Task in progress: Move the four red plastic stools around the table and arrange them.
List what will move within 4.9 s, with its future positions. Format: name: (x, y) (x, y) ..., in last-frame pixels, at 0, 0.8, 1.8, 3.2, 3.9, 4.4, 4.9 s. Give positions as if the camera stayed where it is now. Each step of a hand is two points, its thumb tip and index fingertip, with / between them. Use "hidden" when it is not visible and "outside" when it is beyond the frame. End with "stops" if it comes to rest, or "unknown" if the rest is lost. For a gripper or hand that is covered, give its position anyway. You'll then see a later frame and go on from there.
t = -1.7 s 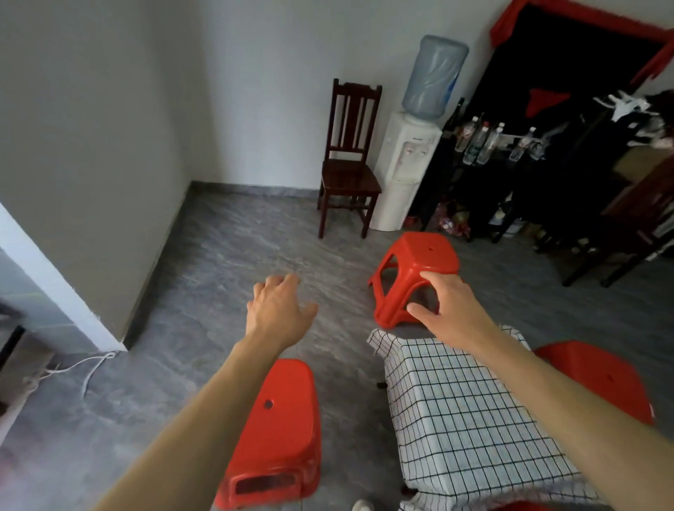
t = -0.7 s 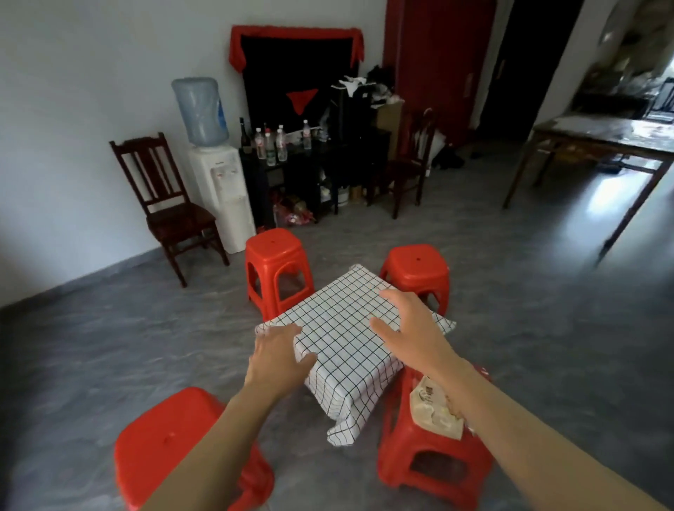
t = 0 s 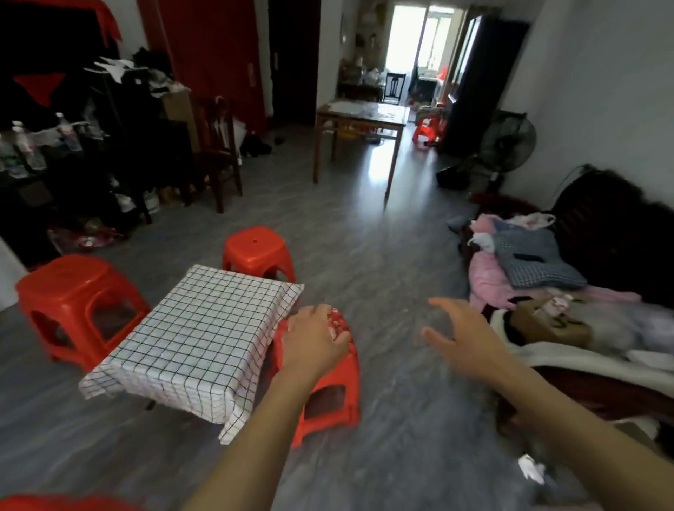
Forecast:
left hand: (347, 332)/(330, 313) (502, 311)/(478, 286) (427, 217)/(410, 207) (324, 177)/(309, 179) (305, 195)/(296, 203) (360, 219)/(364, 231) (368, 255)/(374, 270)
right hand: (424, 333)/(431, 304) (582, 302)/(586, 280) (467, 212)/(469, 201) (341, 163)/(333, 158) (295, 180)/(280, 180) (326, 206)/(309, 211) (332, 237)/(317, 246)

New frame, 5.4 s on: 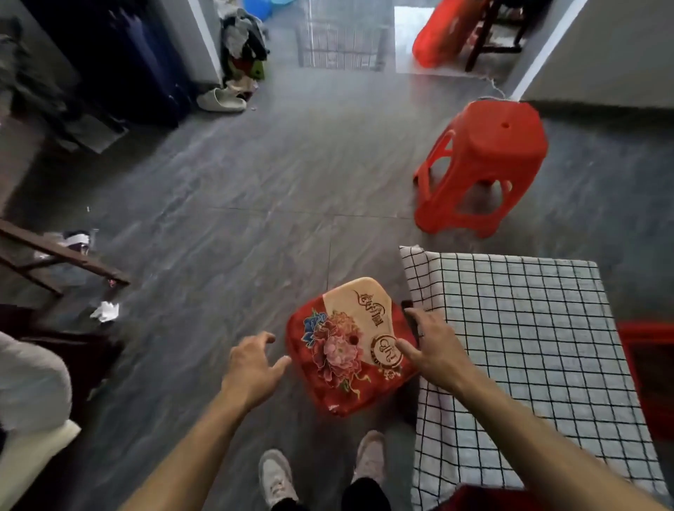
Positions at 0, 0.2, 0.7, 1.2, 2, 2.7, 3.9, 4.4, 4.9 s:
red plastic stool with floral seat: (351, 346) (351, 346) (348, 346) (344, 342) (344, 332) (333, 338) (270, 345) (267, 348) (258, 351)
left hand: (290, 357)/(274, 338) (316, 356)/(302, 341) (337, 364)/(310, 336) (327, 352)/(305, 323) (320, 346)/(301, 313) (312, 350)/(291, 313) (249, 359)/(231, 319) (246, 363)/(225, 323) (236, 354)/(219, 328)
right hand: (393, 340)/(405, 309) (387, 333)/(400, 304) (367, 355)/(382, 305) (356, 362)/(384, 317) (356, 364)/(387, 321) (347, 361)/(376, 317) (285, 361)/(308, 321) (282, 365)/(312, 325) (288, 353)/(314, 324)

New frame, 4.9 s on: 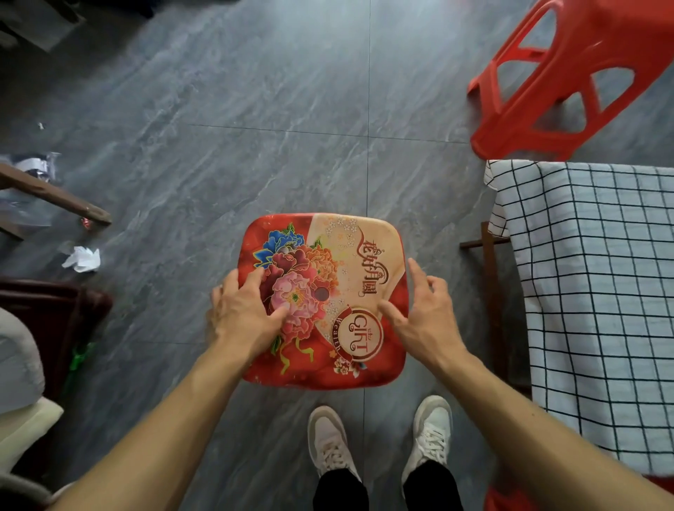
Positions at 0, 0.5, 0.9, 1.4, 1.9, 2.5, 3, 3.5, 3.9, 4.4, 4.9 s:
red plastic stool with floral seat: (321, 299) (339, 321) stops
left hand: (292, 304)/(259, 266) (328, 187)/(275, 139) unknown
right hand: (377, 300)/(412, 257) (477, 158)/(518, 99) unknown

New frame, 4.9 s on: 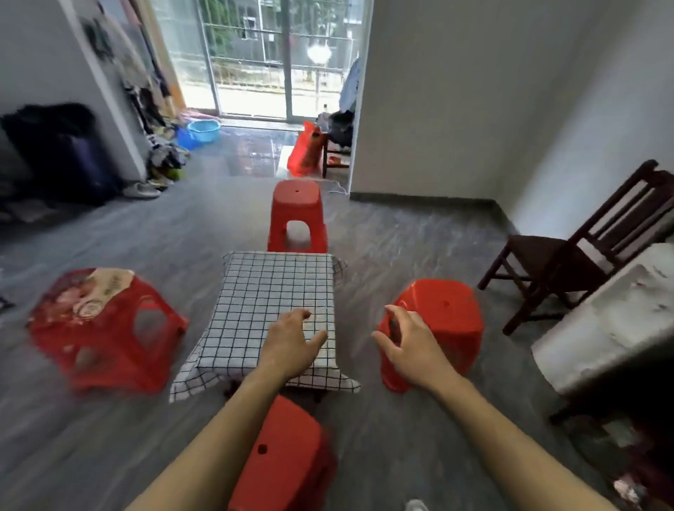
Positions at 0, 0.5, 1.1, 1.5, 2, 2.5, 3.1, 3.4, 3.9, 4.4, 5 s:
plain red plastic stool: (280, 458) (280, 458) (280, 458) (273, 456) (270, 460) (261, 468) (264, 476) (264, 473) outside outside outside
left hand: (326, 329)/(309, 312) (299, 373)/(272, 375) (249, 469)/(225, 474) (258, 466)/(215, 474) (263, 474)/(216, 488) (259, 485)/(208, 503) (258, 497)/outside (261, 501)/outside outside outside outside
right hand: (374, 335)/(385, 308) (346, 327)/(338, 305) (280, 405)/(266, 378) (279, 432)/(260, 397) (285, 444)/(258, 403) (276, 449)/(253, 406) (278, 452)/(255, 413) (271, 456)/(238, 421) (262, 501)/(227, 461) outside/(221, 480) outside/(221, 505)

